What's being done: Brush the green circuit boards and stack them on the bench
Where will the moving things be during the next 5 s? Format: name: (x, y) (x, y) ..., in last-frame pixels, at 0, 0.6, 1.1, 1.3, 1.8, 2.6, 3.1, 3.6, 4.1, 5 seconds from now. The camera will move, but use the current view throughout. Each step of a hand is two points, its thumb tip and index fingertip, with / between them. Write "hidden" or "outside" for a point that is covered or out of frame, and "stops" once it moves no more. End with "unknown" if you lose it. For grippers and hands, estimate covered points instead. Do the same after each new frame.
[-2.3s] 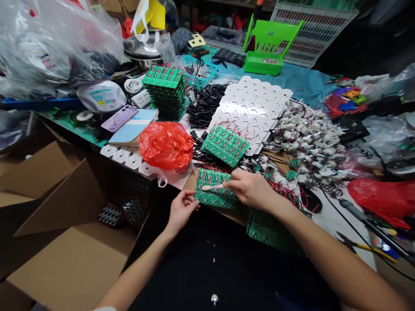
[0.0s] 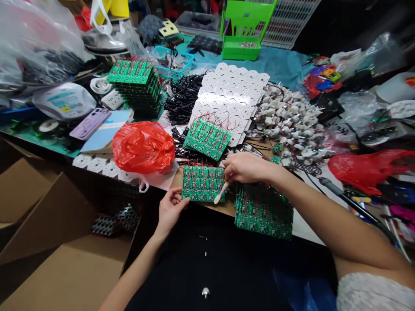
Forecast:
pink and white toothbrush: (223, 189) (248, 151) (229, 144) (189, 148) (162, 149) (191, 163) (192, 193) (197, 178) (204, 163) (217, 191)
green circuit board with red wires: (203, 183) (199, 180) (207, 139) stops
red plastic bag in clear wrapping: (143, 148) (143, 148) (143, 148) (143, 149) (146, 141) stops
left hand: (190, 197)/(183, 190) (178, 189)/(175, 177) (189, 154)/(188, 141) (174, 179)/(177, 171) (165, 171)/(159, 161) (165, 171)/(161, 160) (187, 202)/(178, 188) (188, 199)/(180, 187) (185, 196)/(183, 187) (187, 195)/(185, 183)
right hand: (230, 180)/(229, 184) (265, 148)/(260, 150) (245, 146)/(239, 145) (199, 150)/(195, 149) (169, 151)/(169, 151) (203, 162)/(197, 167) (202, 193)/(198, 193) (206, 174)/(203, 174) (214, 162)/(213, 164) (227, 184)/(223, 190)

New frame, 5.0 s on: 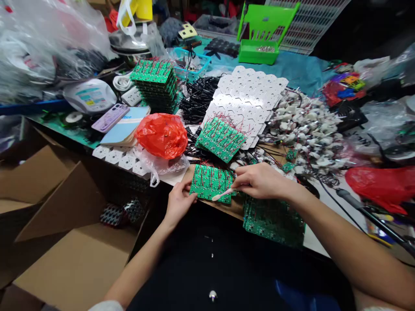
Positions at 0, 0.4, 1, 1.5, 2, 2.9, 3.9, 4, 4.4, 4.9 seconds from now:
pink and white toothbrush: (227, 192) (233, 168) (238, 166) (205, 185) (255, 140) (175, 139) (208, 140) (222, 150) (285, 235) (278, 205)
green circuit board with red wires: (211, 183) (211, 184) (211, 183) (211, 181) (203, 177) (226, 137) stops
green circuit board with red wires: (274, 215) (274, 215) (274, 215) (274, 215) (274, 215) (274, 215) (274, 215) (274, 215) (289, 222) (289, 224)
left hand: (197, 193)/(194, 181) (197, 193)/(194, 182) (200, 193)/(195, 177) (203, 195)/(195, 181) (176, 181)/(179, 167) (166, 155)/(168, 153) (166, 154)/(167, 155) (167, 154)/(168, 153) (249, 236)/(239, 200) (259, 235)/(243, 200)
right hand: (239, 185)/(234, 191) (244, 164)/(240, 166) (247, 161)/(246, 164) (215, 179)/(214, 182) (277, 150)/(271, 146) (179, 142)/(178, 143) (215, 141)/(206, 143) (237, 151)/(225, 151) (314, 248)/(298, 237) (299, 215)/(289, 205)

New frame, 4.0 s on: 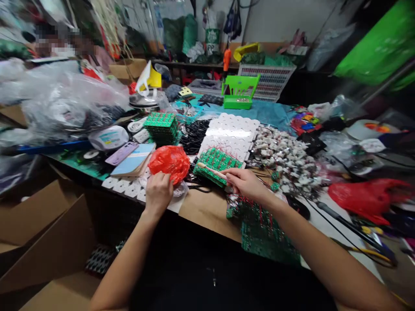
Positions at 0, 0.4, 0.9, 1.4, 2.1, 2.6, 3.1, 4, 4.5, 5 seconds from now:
pink and white toothbrush: (215, 172) (278, 245) (268, 218) (282, 249) (293, 241) (314, 265) (314, 233) (303, 236) (270, 165) (262, 216)
green circuit board with red wires: (269, 230) (273, 229) (273, 231) (273, 229) (273, 228) (272, 229) (270, 228) (270, 228) (236, 165) (220, 162)
left hand: (170, 179)/(171, 178) (248, 255)/(236, 219) (258, 253)/(240, 220) (256, 253)/(239, 219) (257, 247)/(239, 219) (257, 247)/(240, 219) (259, 245)/(240, 219) (256, 246)/(246, 231) (218, 175)/(212, 160) (235, 223)/(229, 204)
right hand: (226, 172)/(217, 173) (303, 254)/(289, 246) (286, 225)/(278, 217) (305, 254)/(293, 248) (313, 247)/(301, 240) (340, 272)/(325, 266) (339, 248)/(326, 237) (315, 247)/(306, 246) (278, 186)/(271, 186) (280, 222)/(277, 223)

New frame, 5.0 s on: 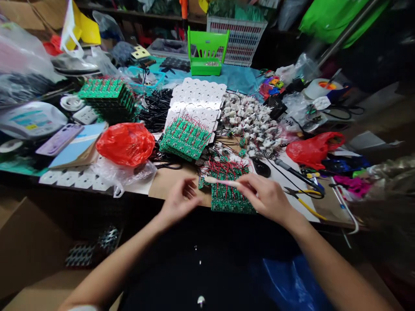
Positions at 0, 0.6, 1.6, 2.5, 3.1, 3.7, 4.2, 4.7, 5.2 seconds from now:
pink and white toothbrush: (224, 182) (229, 180) (246, 206) (258, 192) (268, 201) (265, 215) (252, 183) (157, 146) (142, 149)
green circuit board with red wires: (231, 193) (231, 190) (233, 189) (233, 189) (231, 188) (231, 188) (205, 153) (187, 137) (187, 137)
left hand: (202, 194)/(196, 177) (221, 208)/(211, 193) (220, 201)/(212, 192) (221, 199)/(211, 194) (220, 198)/(210, 195) (221, 198)/(211, 194) (186, 153)/(179, 149) (131, 158)/(133, 158) (135, 164)/(132, 165)
right hand: (239, 185)/(237, 186) (239, 181)/(241, 183) (261, 206)/(260, 209) (271, 196)/(270, 199) (281, 207)/(279, 208) (281, 221)/(278, 223) (268, 192)/(267, 189) (167, 152)/(161, 150) (148, 157)/(145, 152)

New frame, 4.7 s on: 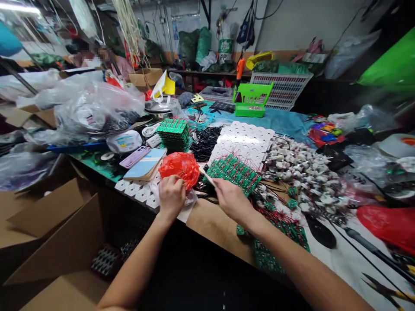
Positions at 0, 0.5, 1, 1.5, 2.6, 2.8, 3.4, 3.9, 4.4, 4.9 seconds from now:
pink and white toothbrush: (209, 179) (192, 176) (271, 228) (285, 270) (305, 264) (310, 278) (328, 296) (325, 266) (320, 240) (348, 267)
green circuit board with red wires: (280, 240) (280, 240) (280, 240) (281, 241) (279, 240) (279, 240) (278, 240) (276, 239) (275, 239) (278, 227)
left hand: (184, 184)/(185, 184) (182, 188)/(179, 188) (207, 213)/(206, 205) (269, 269)/(254, 233) (267, 261)/(253, 231) (267, 262)/(253, 229) (267, 260)/(253, 226) (267, 259)/(252, 225) (269, 260)/(253, 226) (262, 224)/(258, 208)
right hand: (217, 187)/(211, 183) (195, 185)/(192, 179) (292, 246)/(280, 234) (310, 281)/(293, 270) (333, 284)/(317, 268) (342, 300)/(321, 281) outside/(343, 303) (355, 290)/(339, 274) (344, 260)/(329, 247) (365, 292)/(360, 278)

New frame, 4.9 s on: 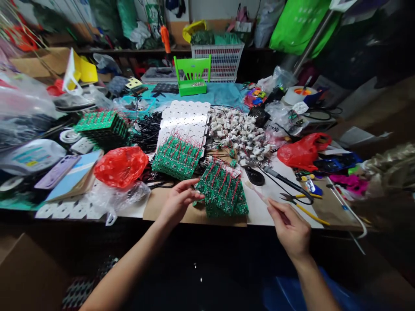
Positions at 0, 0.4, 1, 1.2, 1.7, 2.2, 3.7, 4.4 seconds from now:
pink and white toothbrush: (260, 195) (240, 189) (195, 156) (175, 155) (135, 173) (148, 181) (230, 207) (236, 202)
green circuit board with red wires: (219, 187) (225, 184) (181, 154) (180, 158) stops
green circuit board with red wires: (230, 206) (230, 206) (230, 206) (230, 206) (230, 206) (230, 206) (224, 196) (225, 195)
left hand: (197, 190)/(197, 178) (206, 187)/(199, 175) (156, 160)/(147, 147) (143, 175)/(145, 172) (133, 185)/(133, 187) (133, 185)/(132, 186) (211, 216)/(202, 195) (212, 215)/(202, 195)
right hand: (269, 206)/(266, 199) (247, 199)/(246, 198) (203, 162)/(204, 163) (183, 164)/(181, 161) (141, 177)/(140, 175) (156, 185)/(152, 184) (247, 214)/(235, 208) (252, 213)/(241, 206)

